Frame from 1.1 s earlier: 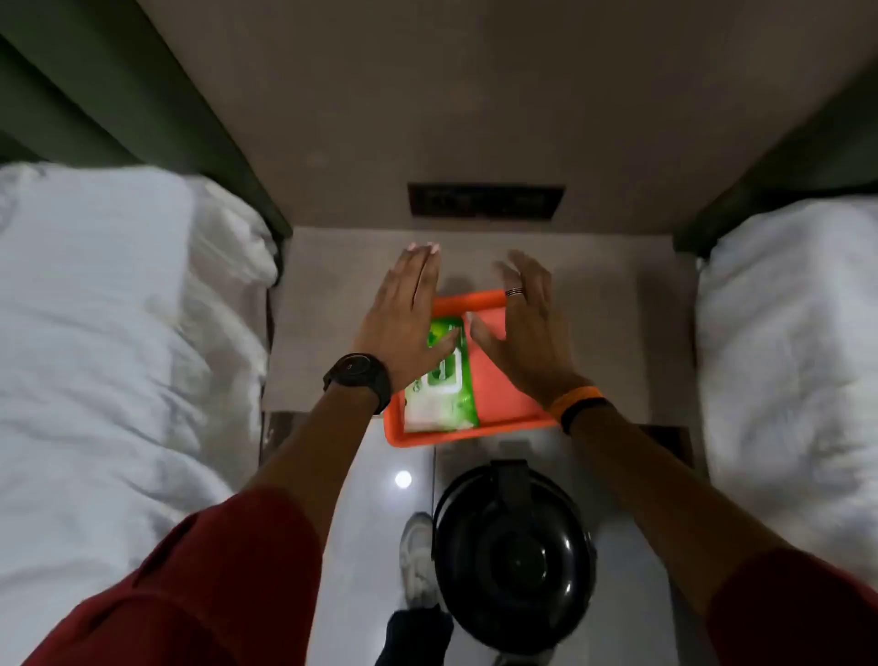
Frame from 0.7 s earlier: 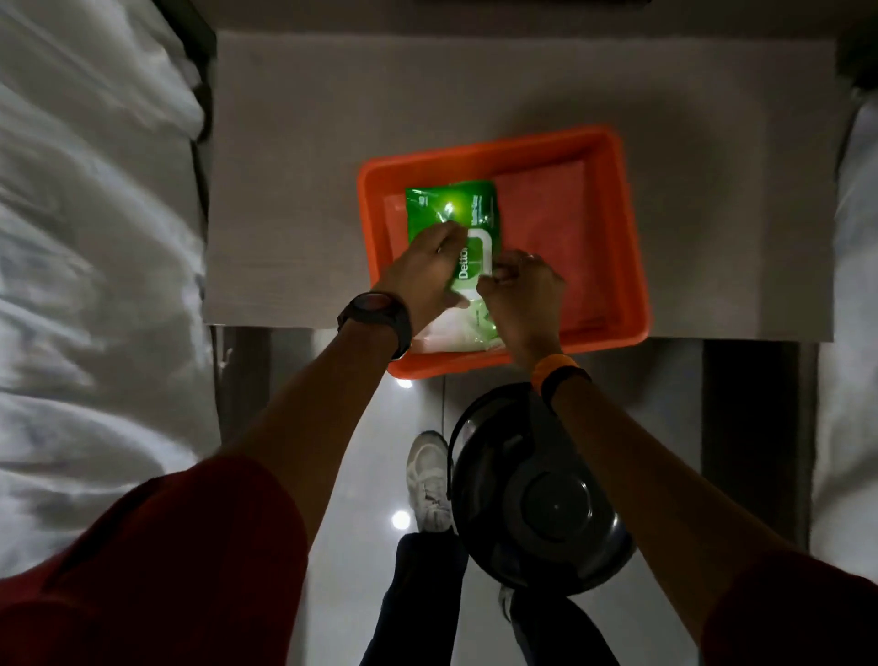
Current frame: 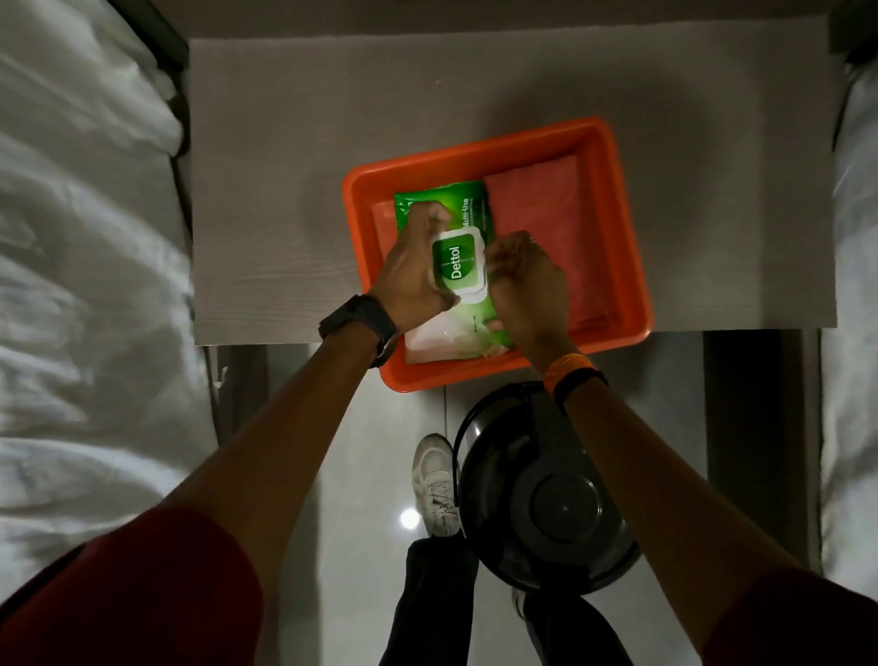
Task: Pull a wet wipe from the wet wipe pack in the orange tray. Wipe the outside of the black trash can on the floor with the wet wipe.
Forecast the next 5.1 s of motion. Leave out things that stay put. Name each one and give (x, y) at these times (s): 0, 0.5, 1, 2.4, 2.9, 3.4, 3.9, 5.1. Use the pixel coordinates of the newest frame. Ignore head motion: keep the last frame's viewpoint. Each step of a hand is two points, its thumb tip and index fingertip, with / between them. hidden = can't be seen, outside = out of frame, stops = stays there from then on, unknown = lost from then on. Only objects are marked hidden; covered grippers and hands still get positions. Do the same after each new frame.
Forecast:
white wet wipe: hidden (466, 252) (571, 287) (701, 480) (627, 524) (600, 474) (600, 528) (634, 489)
black pedal trash can with lid: (546, 489) (546, 489) (546, 489) (546, 486) (564, 501) (554, 505) (559, 510) (567, 492)
left hand: (457, 306)/(442, 226) (455, 298)/(424, 214) (457, 317)/(464, 254) (651, 488)/(647, 449) (586, 572)/(576, 531) (570, 570)/(559, 530) (578, 578)/(558, 529) (572, 428)/(557, 423)
right hand: (506, 278)/(491, 253) (467, 264)/(475, 245) (582, 291)/(579, 289) (716, 484)/(710, 474) (606, 571)/(599, 519) (583, 499)/(564, 467) (587, 576)/(573, 528) (645, 517)/(632, 480)

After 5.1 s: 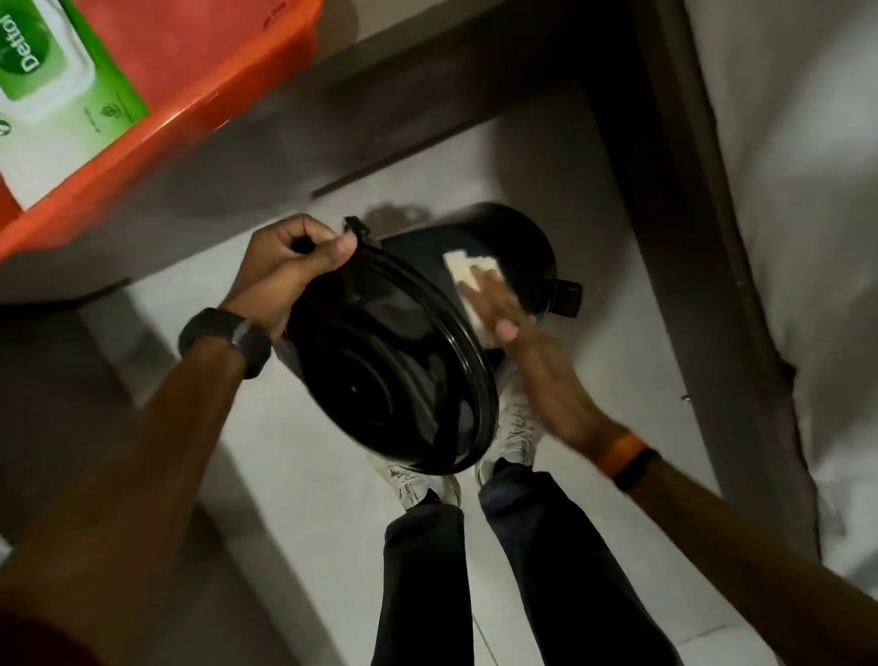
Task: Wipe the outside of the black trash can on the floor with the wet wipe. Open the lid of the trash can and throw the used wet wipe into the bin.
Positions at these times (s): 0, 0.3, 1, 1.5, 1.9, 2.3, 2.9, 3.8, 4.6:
white wet wipe: (473, 286) (502, 230) (446, 305) (440, 298) (471, 289) (501, 265) (513, 329) (532, 430) (399, 353)
black pedal trash can with lid: (418, 334) (414, 318) (404, 371) (393, 369) (388, 353) (386, 350) (379, 324) (363, 344) (301, 420)
left hand: (356, 237)/(339, 241) (452, 239)/(428, 264) (324, 226)/(317, 284) (376, 256)/(358, 296) (346, 232)/(323, 266) (346, 221)/(340, 240) (521, 381)/(523, 352) (427, 384)/(360, 312) outside
right hand: (496, 316)/(468, 276) (505, 223)/(496, 213) (473, 350)/(445, 316) (465, 336)/(435, 299) (483, 319)/(466, 288) (505, 284)/(507, 262) (519, 371)/(512, 369) (552, 426)/(545, 412) (429, 359)/(431, 325)

